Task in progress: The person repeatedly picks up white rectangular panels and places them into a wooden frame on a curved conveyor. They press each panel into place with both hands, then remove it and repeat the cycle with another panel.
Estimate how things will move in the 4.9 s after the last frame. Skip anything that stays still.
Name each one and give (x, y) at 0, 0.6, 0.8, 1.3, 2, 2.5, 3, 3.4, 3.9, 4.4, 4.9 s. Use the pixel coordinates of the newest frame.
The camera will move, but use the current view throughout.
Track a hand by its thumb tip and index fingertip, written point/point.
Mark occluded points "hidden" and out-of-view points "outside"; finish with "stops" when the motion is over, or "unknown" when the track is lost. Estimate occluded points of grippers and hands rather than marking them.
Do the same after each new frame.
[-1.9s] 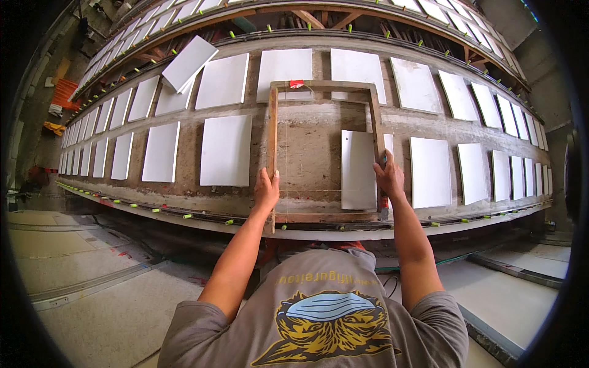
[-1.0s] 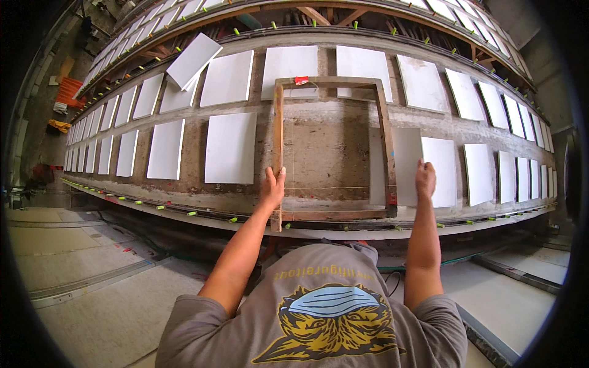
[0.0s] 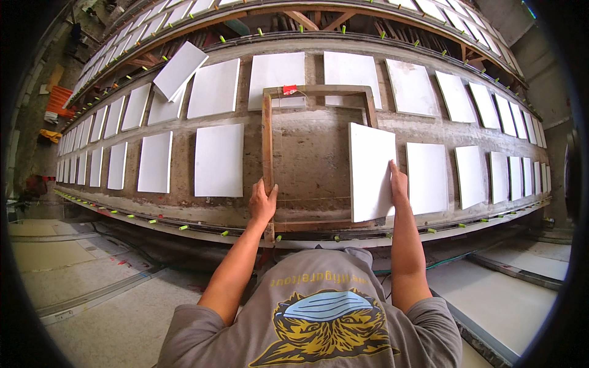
white rectangular panel with small dark dot: (373, 172) (364, 186) (363, 192) (368, 173) (320, 159) stops
left hand: (276, 186)/(262, 177) (277, 185)/(265, 175) (278, 185)/(265, 175) (281, 190)/(265, 178) (281, 197)/(265, 182) stops
right hand: (392, 161)/(388, 172) (386, 169)/(383, 181) (386, 173)/(382, 184) (393, 165)/(391, 176) (347, 149)/(350, 157) (345, 150)/(348, 158) (343, 150)/(347, 158) (338, 155)/(348, 153) (296, 158)/(305, 128) (299, 163)/(297, 124) (300, 163)/(298, 124)

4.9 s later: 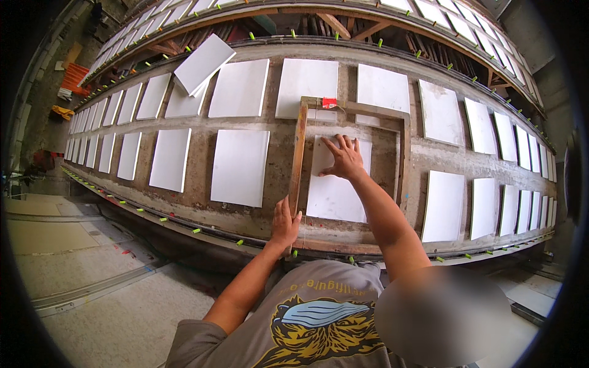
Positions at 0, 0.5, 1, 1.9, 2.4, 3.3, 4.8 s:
left hand: (300, 214)/(286, 196) (300, 214)/(286, 196) (315, 224)/(313, 203) (314, 228)/(312, 208) (315, 226)/(311, 209) (309, 219)/(313, 206) (309, 221)/(313, 206)
right hand: (322, 178)/(324, 137) (322, 178)/(323, 138) (322, 188)/(325, 155) (316, 185)/(321, 162) (314, 186)/(321, 164) (328, 165)/(337, 144) (322, 178)/(325, 155)

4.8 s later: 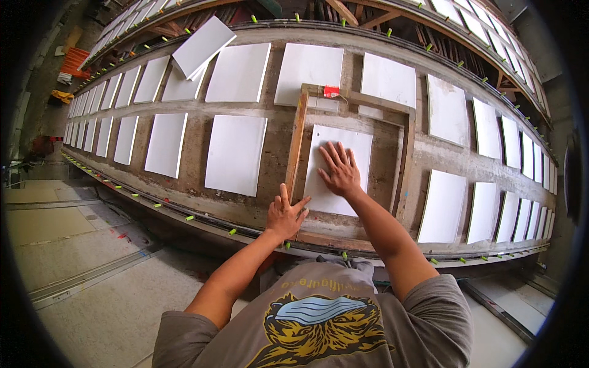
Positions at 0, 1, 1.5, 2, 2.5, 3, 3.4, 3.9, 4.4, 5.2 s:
rectangular wooden frame with red tag: (351, 167) (347, 174) (347, 171) (356, 167) (403, 169) (428, 178) (428, 181) (427, 186) (430, 186) (432, 187)
left hand: (304, 211)/(309, 197) (301, 207)/(289, 181) (294, 185)/(281, 180) (292, 178)/(286, 177) (344, 185)/(334, 178) (385, 196)/(371, 189) (386, 201)/(372, 195) (388, 203)/(373, 195) (390, 204)/(374, 193) (394, 207)/(381, 194)
right hand: (320, 168)/(324, 145) (375, 197)/(396, 181) (389, 209)/(405, 198) (402, 207)/(419, 195) (440, 208)/(455, 197) (457, 212)/(469, 200) (456, 213)/(466, 203) stops

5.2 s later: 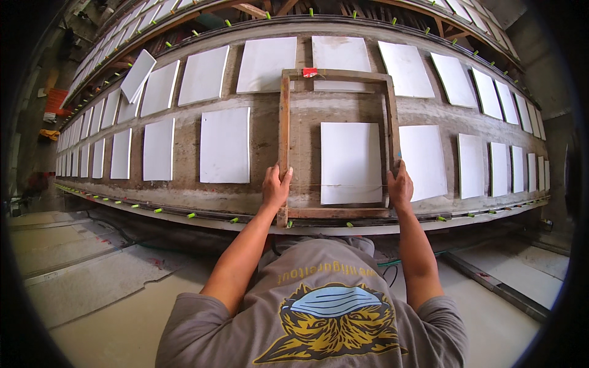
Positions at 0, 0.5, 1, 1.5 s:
rectangular wooden frame with red tag: (339, 144) (291, 126) (286, 139) (289, 142)
left hand: (291, 170)/(280, 161) (239, 156)/(232, 152) (240, 169)/(233, 168) (241, 171)/(234, 165)
right hand: (391, 172)/(402, 159) (352, 154)/(363, 138) (345, 165)/(356, 151) (345, 171)/(358, 157)

